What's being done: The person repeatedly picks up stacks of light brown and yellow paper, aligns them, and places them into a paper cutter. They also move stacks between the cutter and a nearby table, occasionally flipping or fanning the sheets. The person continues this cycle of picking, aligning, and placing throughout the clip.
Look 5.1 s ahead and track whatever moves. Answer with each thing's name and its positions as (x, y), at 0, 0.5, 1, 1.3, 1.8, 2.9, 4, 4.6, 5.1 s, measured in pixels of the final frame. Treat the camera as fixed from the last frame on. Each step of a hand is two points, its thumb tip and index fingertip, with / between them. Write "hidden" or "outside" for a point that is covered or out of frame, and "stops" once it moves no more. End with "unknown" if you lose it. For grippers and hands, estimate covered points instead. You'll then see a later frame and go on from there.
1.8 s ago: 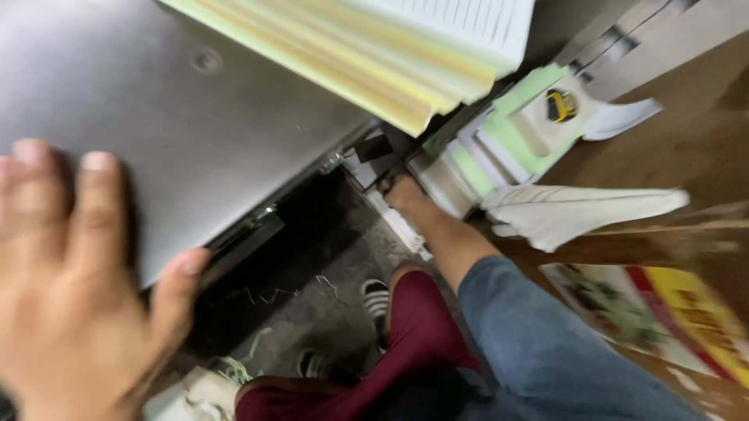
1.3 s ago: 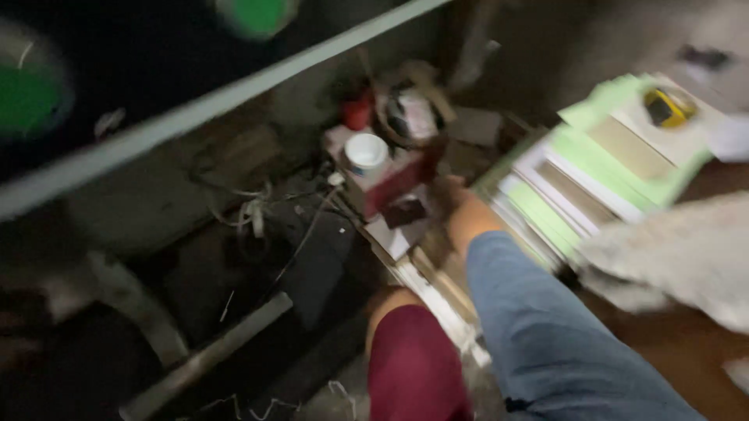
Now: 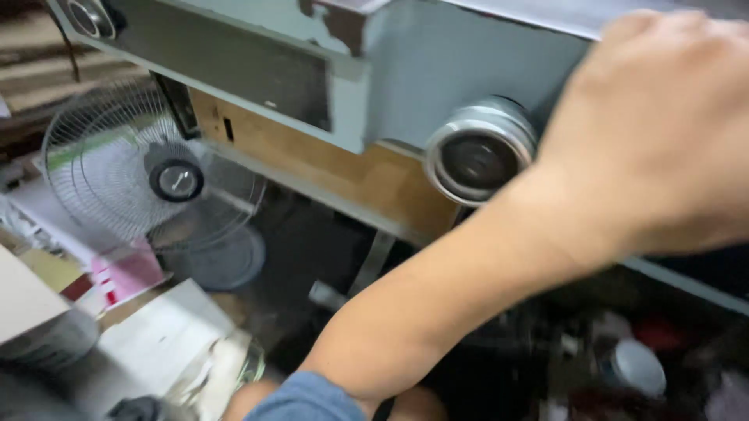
trimmed green paper block with tan cover: hidden hidden hidden hidden hidden hidden outside (348, 105) outside
left hand: outside/(732, 117) outside (330, 60)/(369, 58) (371, 137)/(386, 127) unknown
right hand: (443, 282)/(442, 280) outside unknown

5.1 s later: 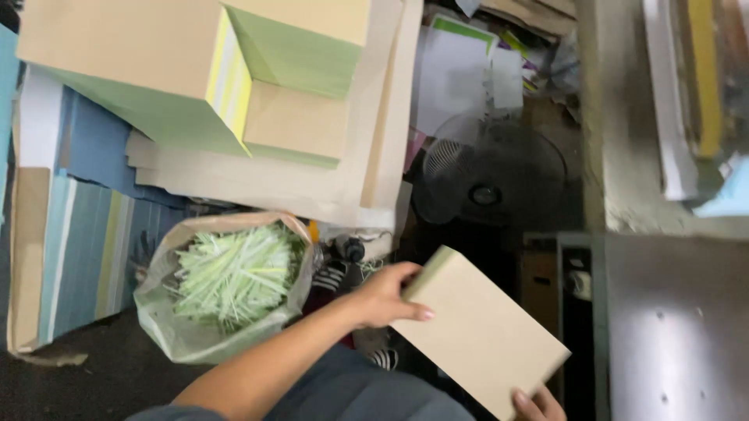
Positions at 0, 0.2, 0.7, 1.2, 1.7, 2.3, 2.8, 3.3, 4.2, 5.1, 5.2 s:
trimmed green paper block with tan cover: (480, 333) (386, 216) (318, 113) (317, 121) hidden hidden hidden hidden hidden hidden hidden
left hand: (430, 318)/(427, 278) (342, 215)/(329, 187) (299, 165)/(268, 163) (305, 141)/(310, 145) (361, 282)/(364, 273) outside outside outside outside outside outside

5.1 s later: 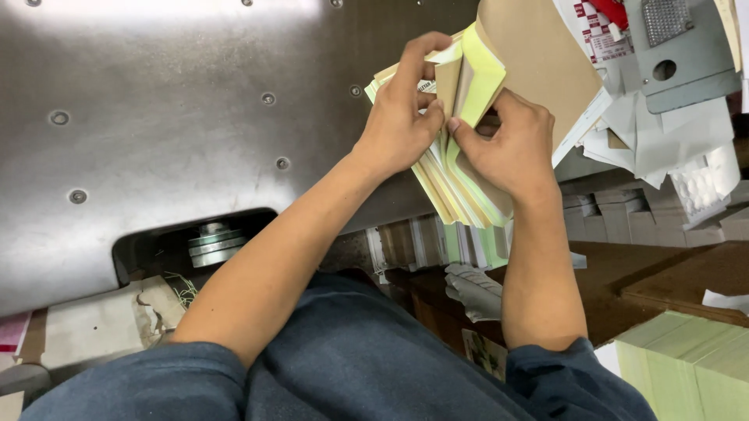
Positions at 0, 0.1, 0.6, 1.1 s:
brown kraft paper sheets: (542, 68) (544, 66) (532, 66) (558, 75)
yellow paper stack with brown cover: (482, 80) (492, 78) (486, 88) (505, 100)
left hand: (438, 103)/(444, 40) (440, 103)/(454, 59) (505, 101)/(471, 88) (440, 48)/(456, 79)
right hand: (455, 121)/(472, 103) (466, 120)/(479, 103) (461, 139)/(476, 105) (501, 120)/(492, 126)

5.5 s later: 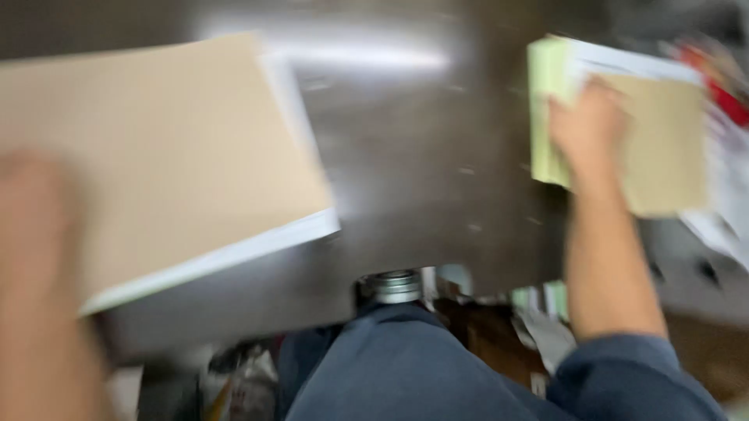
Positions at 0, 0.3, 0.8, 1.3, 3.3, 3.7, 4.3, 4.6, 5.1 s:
brown kraft paper sheets: (650, 143) (641, 160) stops
yellow paper stack with brown cover: (164, 170) (176, 190) (186, 206) (190, 280) (192, 158) (175, 88) (218, 173) (258, 191) (287, 138)
thick pile of white and yellow forms: (591, 105) (592, 130) stops
left hand: (35, 163)/(0, 130) (44, 150)/outside (58, 257)/(10, 252) (138, 363)/(104, 351) (182, 241)/(157, 222) (169, 149)/(147, 153) outside (60, 364)/outside (95, 270)/(46, 247)
right hand: (547, 102)/(587, 83) (303, 123)/(300, 68) (213, 139)/(214, 116) (230, 207)/(223, 175) unknown

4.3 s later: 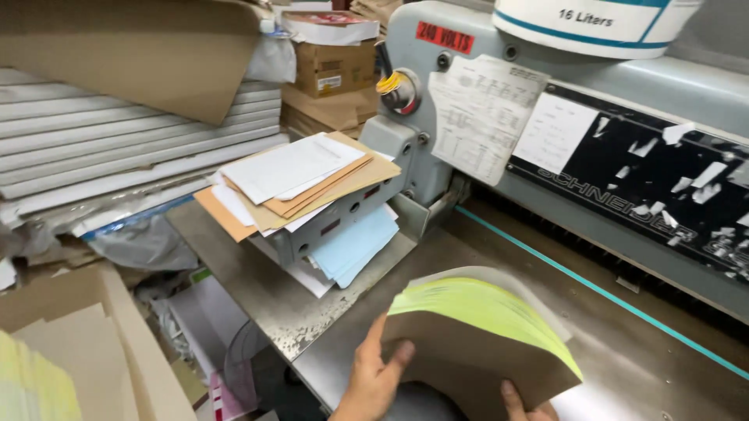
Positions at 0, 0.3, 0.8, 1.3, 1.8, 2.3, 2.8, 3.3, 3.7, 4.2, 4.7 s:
yellow paper stack with brown cover: (482, 345) (487, 367) (506, 363) (465, 376) (450, 386) (450, 373) (463, 352) (471, 370) (479, 382) (461, 374) (442, 394)
left hand: (407, 336)/(394, 307) (414, 350)/(403, 320) (429, 338)/(419, 321) (448, 351)/(432, 317) (393, 345)/(391, 335) (408, 354)/(411, 332) (390, 337)/(389, 322) (400, 341)/(396, 312) (414, 352)/(411, 325) (406, 378)/(407, 371) (416, 343)/(416, 298)
right hand: (510, 380)/(519, 356) (515, 396)/(535, 369) (517, 418)/(533, 398) outside/(480, 413) outside (496, 393)/(497, 367) outside outside/(563, 416) outside (532, 407)/(552, 394) (503, 371)/(511, 349)

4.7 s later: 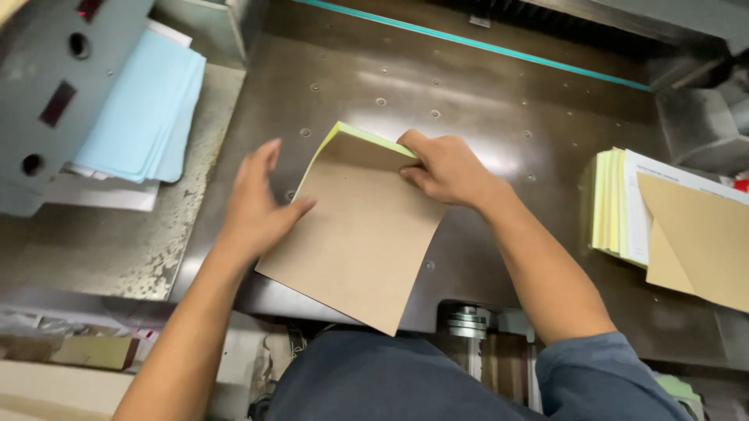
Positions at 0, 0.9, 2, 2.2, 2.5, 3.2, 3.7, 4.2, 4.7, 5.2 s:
yellow paper stack with brown cover: (357, 228) (404, 161) (415, 149) (412, 151) (416, 145) (419, 141) (408, 173) (402, 192) (386, 200) (378, 229)
left hand: (307, 197)/(277, 145) (325, 186)/(312, 164) unknown
right hand: (405, 173)/(406, 146) (445, 185)/(460, 160) (437, 192)/(438, 190) (436, 194)/(437, 188) (437, 193)/(443, 183) (440, 195)/(447, 185) (448, 203)/(464, 177) (450, 219)/(454, 197) (437, 232)/(428, 214) (473, 240)/(452, 235)

